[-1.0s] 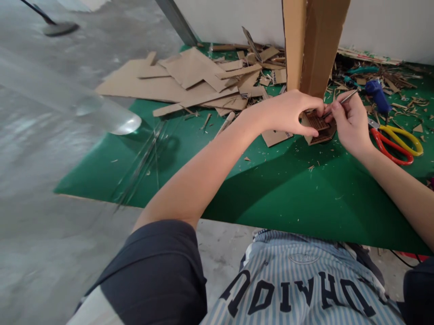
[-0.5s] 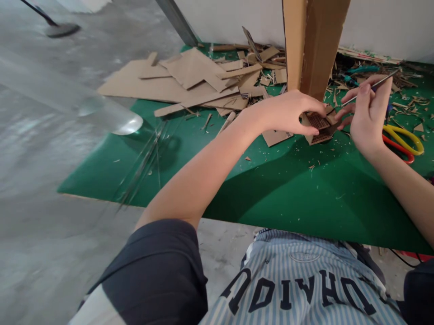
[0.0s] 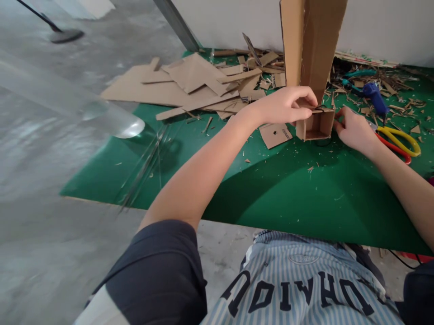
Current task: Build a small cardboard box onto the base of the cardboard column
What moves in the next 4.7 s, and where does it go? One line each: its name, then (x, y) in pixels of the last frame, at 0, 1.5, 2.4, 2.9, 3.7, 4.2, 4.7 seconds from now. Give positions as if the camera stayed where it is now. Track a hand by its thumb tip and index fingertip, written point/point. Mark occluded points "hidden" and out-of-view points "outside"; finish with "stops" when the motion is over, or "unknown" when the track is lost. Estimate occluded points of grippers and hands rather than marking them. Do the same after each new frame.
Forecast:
small open cardboard box: (315, 125) (318, 134) (319, 131) (324, 134) (325, 133) (323, 133) (318, 136)
blue hot glue gun: (374, 97) (374, 97) (374, 97) (374, 93) (378, 77) (375, 76) (381, 107)
left hand: (309, 114)/(317, 109) (322, 117)/(306, 126) (323, 130)/(319, 128) (322, 130)/(329, 118) (325, 131)/(326, 118) (322, 128)/(318, 112) (317, 86)/(319, 91)
right hand: (334, 124)/(336, 119) (321, 129)/(322, 119) (326, 125)/(325, 122) (377, 104)/(387, 97) (372, 104)/(381, 81) (372, 100)/(380, 74) (353, 113)/(350, 103)

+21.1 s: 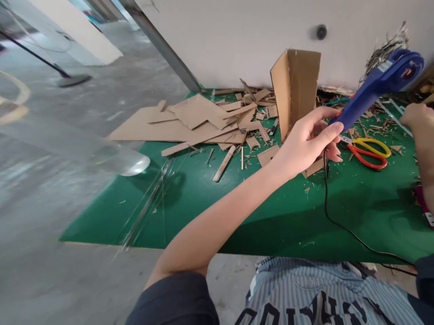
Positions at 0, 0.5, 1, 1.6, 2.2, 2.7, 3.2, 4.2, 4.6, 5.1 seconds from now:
blue hot glue gun: (381, 79) (347, 96) (333, 101) (326, 104) (303, 117) (309, 123) (313, 129) (320, 132) (329, 137) (361, 135)
long translucent glue stick: (397, 107) hidden hidden (381, 130) (391, 147) (389, 147) (385, 142) (375, 143) (375, 147) (413, 148)
left hand: (345, 124)/(344, 117) (334, 132)/(332, 128) (325, 128)/(328, 126) (325, 142)/(323, 134) (316, 150)/(307, 142) (317, 157)/(307, 151) (314, 157)/(306, 157) (318, 159)/(312, 157) (326, 166)/(319, 157) (309, 174)/(292, 133)
right hand: (403, 122)/(406, 117) (402, 76)/(407, 85) unknown

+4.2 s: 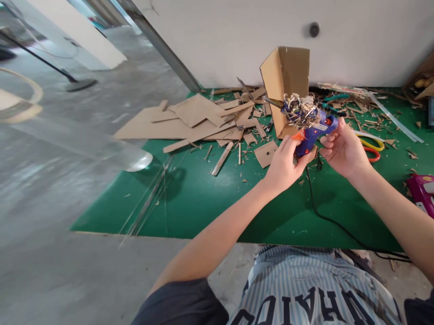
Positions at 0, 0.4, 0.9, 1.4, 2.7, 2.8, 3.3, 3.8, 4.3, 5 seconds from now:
small open cardboard box: (306, 155) (306, 155) (306, 155) (297, 146) (289, 157) stops
blue hot glue gun: (311, 125) (318, 130) (350, 128) (351, 138) (323, 166) stops
long translucent glue stick: (363, 135) (362, 139) (399, 139) (398, 147) (378, 185) (378, 185) (376, 187) (374, 187) (374, 190) (374, 186)
left hand: (309, 152)/(303, 150) (317, 159)/(310, 150) (302, 168)/(285, 128) (293, 163)/(285, 127) (292, 169)/(289, 130) (291, 168)/(289, 130) (291, 166)/(288, 129) (290, 169)/(287, 133) stops
right hand: (340, 112)/(335, 134) (319, 138)/(309, 133) (350, 125)/(343, 132) (337, 141)/(337, 145) (323, 169)/(318, 160) (324, 169)/(318, 161) (321, 172)/(317, 163) (321, 170)/(319, 162) (320, 168)/(319, 162) (324, 164)/(319, 161)

